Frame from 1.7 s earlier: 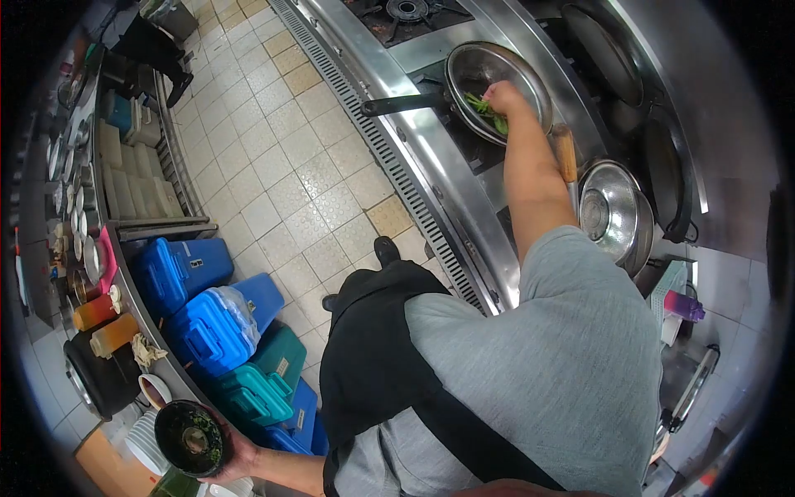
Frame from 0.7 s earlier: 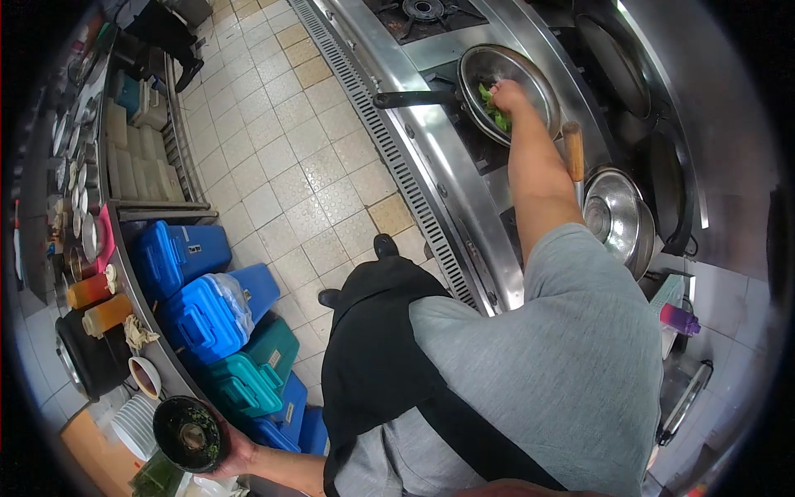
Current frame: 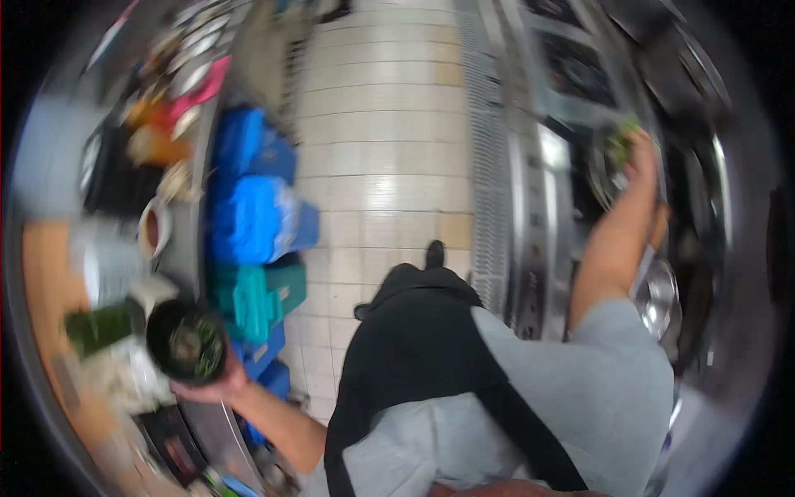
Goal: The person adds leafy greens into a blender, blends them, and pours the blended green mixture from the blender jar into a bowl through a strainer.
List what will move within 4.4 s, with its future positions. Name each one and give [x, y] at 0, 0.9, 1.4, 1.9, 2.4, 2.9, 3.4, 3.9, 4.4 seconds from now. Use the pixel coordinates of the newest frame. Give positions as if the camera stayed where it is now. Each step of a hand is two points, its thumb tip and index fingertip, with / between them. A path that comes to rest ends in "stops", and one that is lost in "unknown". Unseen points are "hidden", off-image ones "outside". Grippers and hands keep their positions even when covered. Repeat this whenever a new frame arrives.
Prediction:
handful of leafy greens: [620, 145] [42, 329] [71, 341] hidden hidden hidden hidden hidden hidden
black blender lid: [186, 342] [240, 483] [255, 491] [209, 480] [200, 476] [202, 482] [144, 457] [70, 406] [55, 380]
left hand: [170, 384]/[166, 335] outside/[235, 487] outside outside/[208, 487] [213, 496]/[199, 477] outside/[200, 481] [154, 482]/[139, 463] [70, 422]/[63, 407] [49, 387]/[47, 375]
right hand: [623, 132]/[622, 127] [37, 328]/[37, 324] [60, 330]/[58, 327] [70, 339]/[70, 339] [62, 300]/[61, 297] [48, 293]/[49, 296] [60, 336]/[60, 338] [53, 324]/[53, 324] [57, 332]/[55, 327]

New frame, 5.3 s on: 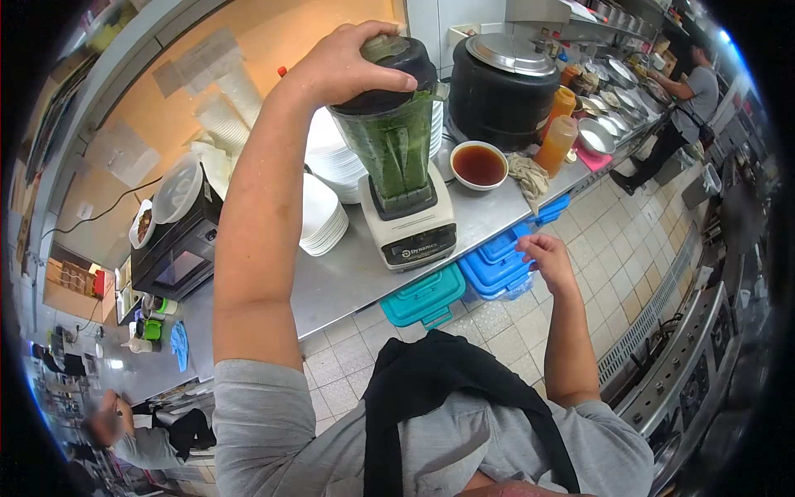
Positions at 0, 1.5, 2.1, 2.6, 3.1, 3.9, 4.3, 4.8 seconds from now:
black blender lid: [385, 72] hidden hidden [378, 95] [385, 94] [385, 88] [394, 85] [381, 79]

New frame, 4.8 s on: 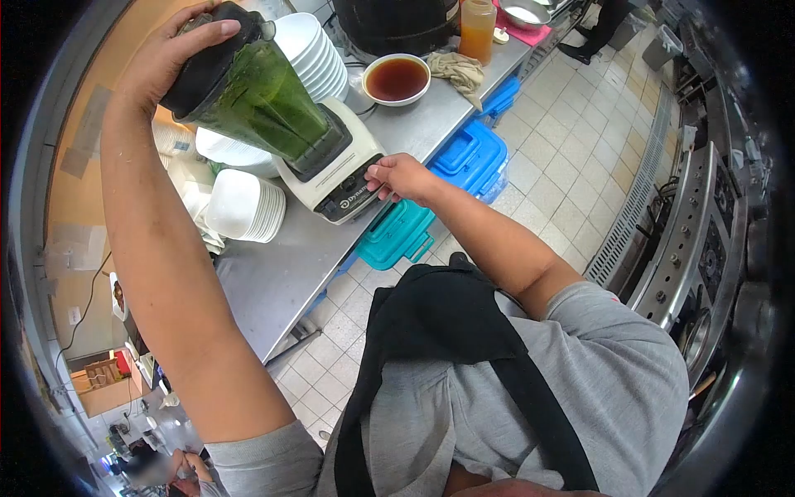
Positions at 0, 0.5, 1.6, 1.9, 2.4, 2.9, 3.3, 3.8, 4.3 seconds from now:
left hand: [225, 23]/[221, 9] [231, 23]/[218, 10] [231, 22]/[218, 10] [225, 23]/[213, 10] [223, 25]/[211, 12] [226, 25]/[213, 12] [228, 21]/[215, 9] [226, 25]/[216, 7] [227, 40]/[210, 11]

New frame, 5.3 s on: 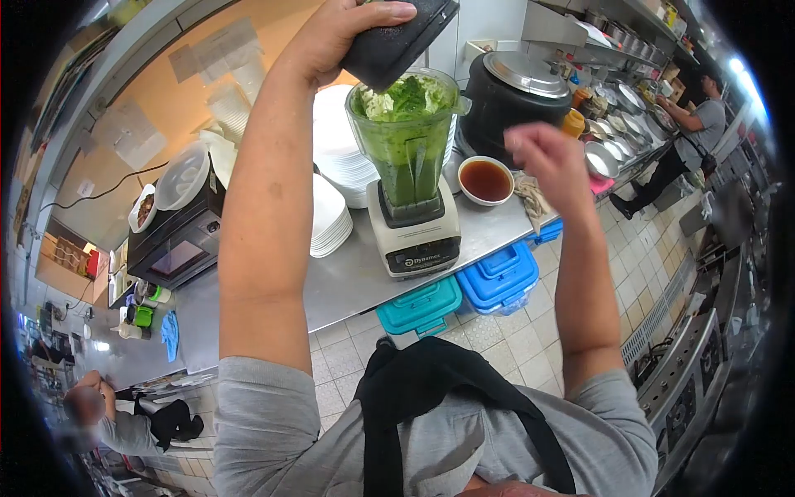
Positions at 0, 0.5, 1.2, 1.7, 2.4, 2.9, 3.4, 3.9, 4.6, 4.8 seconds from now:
black blender lid: [400, 37] [346, 37] [348, 43] [404, 86] [413, 82] [406, 78] [415, 88] [423, 101] stops
left hand: [410, 11]/outside [331, 2]/outside [333, 10]/outside [426, 99]/[432, 50] [434, 87]/[436, 53] [426, 81]/[427, 44] [440, 87]/[437, 52] [472, 104]/[446, 54] stops
right hand: [512, 141]/[509, 143] [424, 80]/[412, 74] [439, 64]/[434, 60] [499, 175]/[495, 168] [442, 244]/[441, 260] [442, 246]/[440, 257] stops

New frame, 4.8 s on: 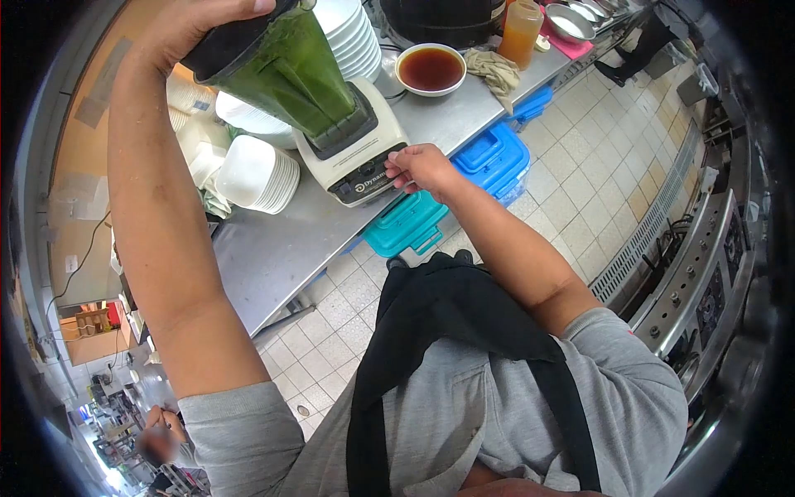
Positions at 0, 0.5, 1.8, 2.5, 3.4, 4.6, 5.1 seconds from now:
black blender lid: [236, 31] [235, 34] [230, 26] outside [702, 129] hidden hidden
clear blender jar: [293, 81] [293, 81] [292, 83] [354, 27] [659, 149] [743, 171] [761, 205]
perforated steel strainer bowl: [679, 384] [679, 384] [679, 384] [679, 384] [679, 384] [703, 378] [736, 308]
left hand: outside [281, 3]/outside [208, 56]/[230, 50] outside [649, 98]/[649, 103] [744, 148]/[743, 149] [764, 191]/[762, 191]
right hand: [391, 157]/[388, 168] [391, 158]/[388, 167] [481, 235]/[482, 245] [511, 334]/[509, 341] [646, 281]/[640, 286] [711, 356]/[707, 367] [741, 294]/[739, 298]

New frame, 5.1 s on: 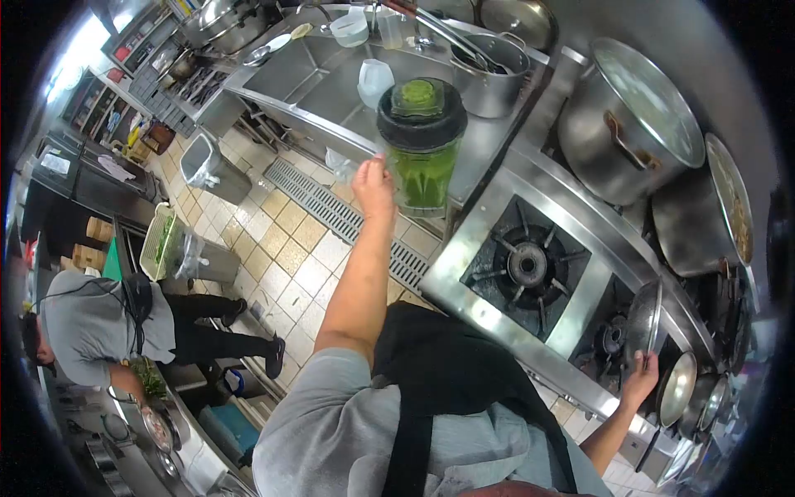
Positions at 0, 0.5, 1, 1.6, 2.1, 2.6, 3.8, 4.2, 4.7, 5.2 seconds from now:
black blender lid: [421, 109] [442, 76] [451, 76] [451, 76] [451, 76] [451, 76] hidden hidden hidden hidden
clear blender jar: [422, 168] [443, 125] [449, 125] [449, 125] [449, 125] [449, 125] hidden hidden hidden hidden
perforated steel strainer bowl: [645, 326] [569, 296] [513, 241] [545, 271] [468, 239] [261, 243] [354, 487] [372, 476] [369, 444] [369, 480]
left hand: [378, 156]/[382, 169] [416, 112]/[414, 124] [404, 174]/[401, 173] [490, 279]/[502, 219] [422, 275]/[427, 223] [265, 282]/[250, 275] [358, 473]/[366, 482] [359, 461]/[370, 466] [346, 433]/[359, 431] [353, 466]/[366, 469]
right hand: [639, 354]/[641, 354] [564, 327]/[567, 327] [505, 279]/[513, 273] [532, 325]/[532, 315] [481, 298]/[470, 291] [300, 247]/[293, 236] [171, 452]/[172, 453] [176, 469]/[177, 468] [180, 472]/[178, 474] [163, 474]/[162, 464]

